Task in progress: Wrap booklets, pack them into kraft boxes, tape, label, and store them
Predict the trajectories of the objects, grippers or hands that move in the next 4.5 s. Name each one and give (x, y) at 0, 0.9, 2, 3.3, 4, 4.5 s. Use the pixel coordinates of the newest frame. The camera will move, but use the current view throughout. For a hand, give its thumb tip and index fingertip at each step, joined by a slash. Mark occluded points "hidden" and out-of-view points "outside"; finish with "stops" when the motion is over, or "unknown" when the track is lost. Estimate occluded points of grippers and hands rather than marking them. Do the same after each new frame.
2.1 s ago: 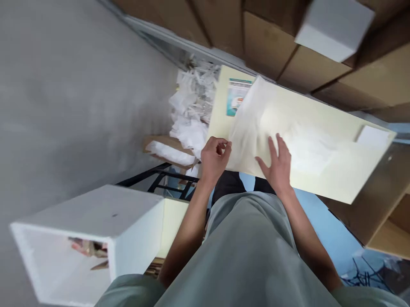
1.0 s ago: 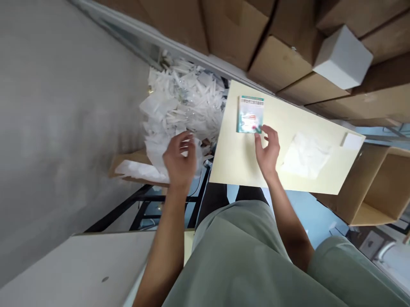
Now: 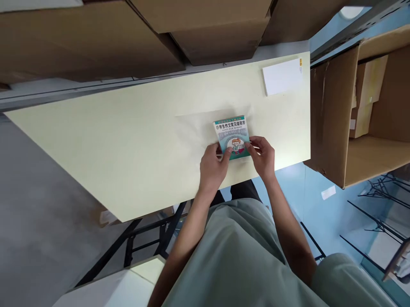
teal booklet: (233, 138) (235, 139) (237, 132) (56, 176) (63, 144) (60, 147)
translucent white wrapping sheet: (210, 133) (218, 140) (241, 127) (34, 175) (49, 148) (14, 176)
left hand: (230, 147)/(227, 146) (190, 149)/(182, 142) (250, 137)/(248, 128) (62, 179)/(70, 170) (54, 161)/(32, 151) outside
right hand: (246, 142)/(247, 141) (253, 141)/(253, 135) (251, 132)/(253, 130) (22, 180)/(43, 171) (87, 138)/(92, 136) outside/(49, 268)

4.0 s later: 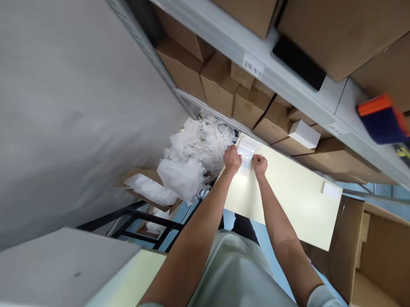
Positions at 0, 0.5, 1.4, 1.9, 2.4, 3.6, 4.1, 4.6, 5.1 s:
small kraft cardboard box: hidden outside outside outside outside (281, 244) (305, 217) (312, 215) (309, 208)
left hand: (239, 156)/(239, 149) (203, 253)/(207, 247) unknown
right hand: (255, 158)/(253, 157) (240, 207)/(240, 198) outside unknown

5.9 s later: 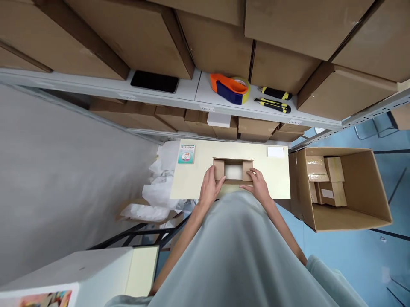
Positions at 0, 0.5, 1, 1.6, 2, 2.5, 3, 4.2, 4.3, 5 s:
small kraft cardboard box: (233, 171) (234, 168) (234, 165) (243, 178) (230, 171) (227, 171) stops
orange and blue tape dispenser: (230, 89) (230, 89) (230, 89) (230, 89) (230, 89) (230, 89) (222, 84) (228, 172) (230, 174) (237, 179)
left hand: (224, 177)/(215, 164) (221, 170)/(219, 165) (222, 158)/(220, 157) (233, 171)/(232, 170) unknown
right hand: (240, 184)/(245, 171) (247, 172)/(248, 167) (245, 161)/(248, 162) (256, 176)/(259, 178) (243, 167)/(245, 168) (238, 157)/(240, 158) (225, 96)/(225, 88) (221, 187)/(224, 179) (225, 188)/(228, 182) (240, 187)/(238, 186)

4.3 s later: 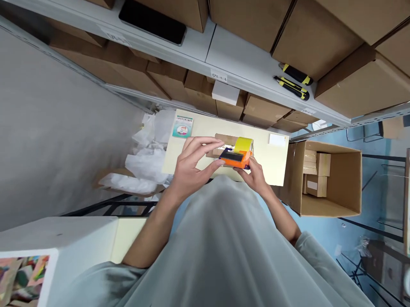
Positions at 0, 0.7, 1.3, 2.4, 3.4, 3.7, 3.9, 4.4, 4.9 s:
small kraft cardboard box: (225, 144) (225, 144) (225, 144) (225, 144) (225, 144) (225, 144) (225, 144) (225, 144) (234, 152)
orange and blue tape dispenser: (236, 155) (248, 161) (245, 173) (231, 144) (228, 148) (229, 148) (232, 148) (253, 153) (270, 156)
left hand: (225, 159)/(223, 143) (229, 165)/(237, 166) (215, 182)/(228, 185) (210, 142)/(211, 145) (214, 146)/(215, 144) (216, 146)/(216, 144) stops
right hand: (233, 168)/(234, 162) (248, 170)/(246, 168) (248, 180)/(247, 181) (227, 150)/(237, 150) (221, 153)/(233, 153) (223, 154)/(236, 153) (227, 155)/(238, 154) unknown

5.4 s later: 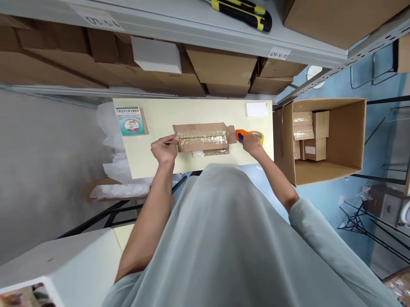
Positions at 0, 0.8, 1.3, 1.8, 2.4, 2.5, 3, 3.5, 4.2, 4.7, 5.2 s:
small kraft cardboard box: (203, 139) (167, 150) (167, 150) (180, 139) (186, 143) (185, 136) (195, 134) (192, 135) (182, 137) (193, 139) (193, 137)
orange and blue tape dispenser: (231, 111) (157, 19) outside outside stops
left hand: (176, 138)/(175, 137) (117, 57)/(132, 23) (123, 95)/(132, 71) (174, 141)/(164, 131) (169, 141)/(172, 137) (166, 143)/(166, 135) (175, 154)/(181, 147) (167, 135)/(166, 125) (176, 144)/(171, 132) (181, 155)/(183, 152) (178, 152)/(187, 151)

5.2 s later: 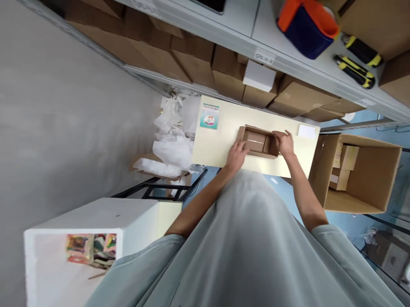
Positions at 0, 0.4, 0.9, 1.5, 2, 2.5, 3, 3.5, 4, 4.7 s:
teal booklet: (209, 117) (209, 117) (209, 117) (208, 115) (241, 130) (259, 143) (253, 143) (260, 140) stops
translucent white wrapping sheet: (194, 114) (194, 114) (192, 112) (209, 112) (234, 128) (257, 143) (253, 143) (259, 139) stops
left hand: (246, 151)/(251, 152) (192, 123)/(182, 117) (192, 118)/(190, 122) (204, 129)/(209, 128) (240, 139)/(256, 121) (257, 135)/(258, 137) (250, 137)/(252, 140) (235, 141)/(227, 132) (244, 146)/(242, 135) (248, 158)/(254, 152)
right hand: (276, 136)/(271, 133) (213, 133)/(215, 122) (219, 122)/(218, 124) (210, 119)/(210, 120) (244, 138)/(237, 130) (263, 138)/(259, 136) (252, 139)/(253, 140) (284, 145)/(283, 141) (280, 145)/(278, 143) (273, 150)/(271, 145)

